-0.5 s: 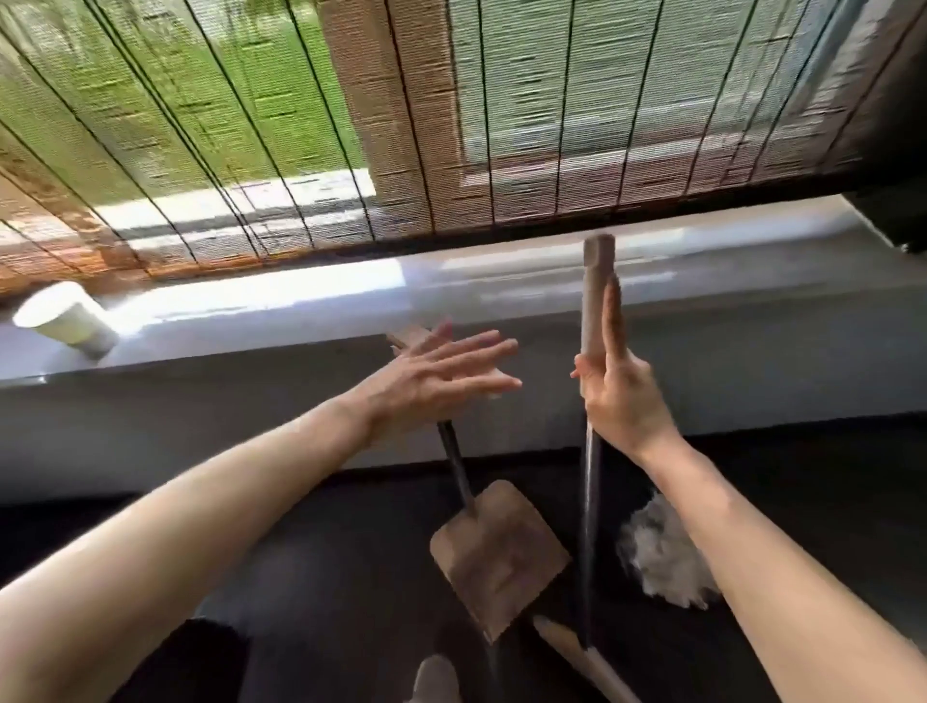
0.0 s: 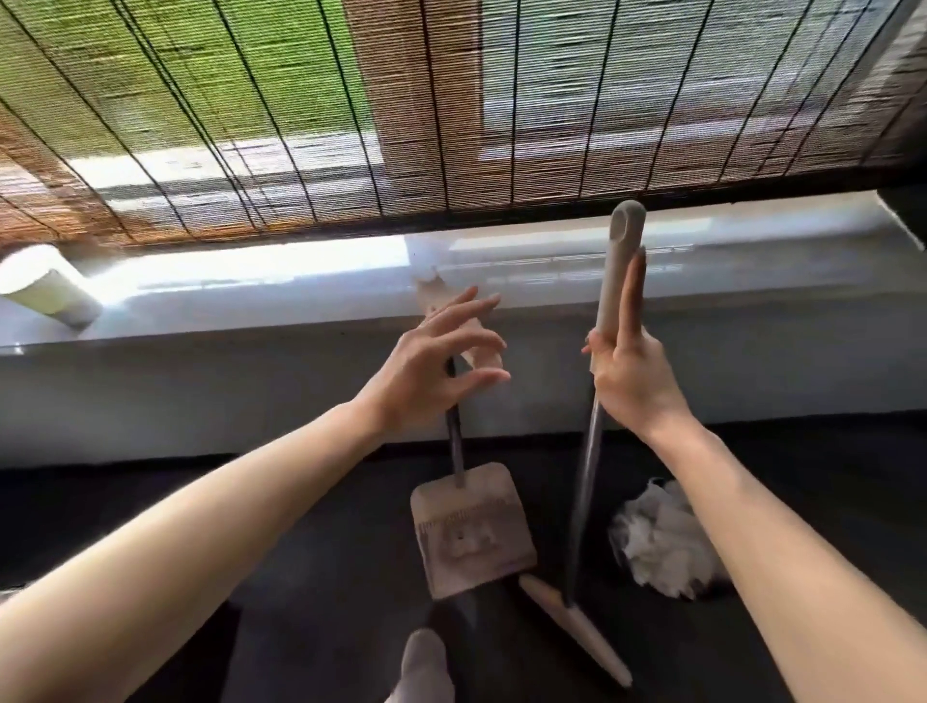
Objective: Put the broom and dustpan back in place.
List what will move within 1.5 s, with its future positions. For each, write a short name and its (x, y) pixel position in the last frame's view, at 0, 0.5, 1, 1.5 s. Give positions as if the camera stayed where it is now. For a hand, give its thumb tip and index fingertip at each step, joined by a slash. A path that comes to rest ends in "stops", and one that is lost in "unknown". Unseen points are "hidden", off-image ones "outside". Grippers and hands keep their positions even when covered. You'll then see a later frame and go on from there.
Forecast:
beige long-handled dustpan: (466, 504) (467, 491) (465, 483) (469, 467)
beige broom with metal pole: (591, 442) (587, 426) (586, 413) (549, 395)
left hand: (504, 375)/(502, 352) (516, 377)/(511, 352) (503, 383)/(500, 322) (514, 381)/(504, 307)
right hand: (593, 328)/(655, 258) (591, 321)/(647, 235) (582, 324)/(623, 219) (541, 310)/(561, 215)

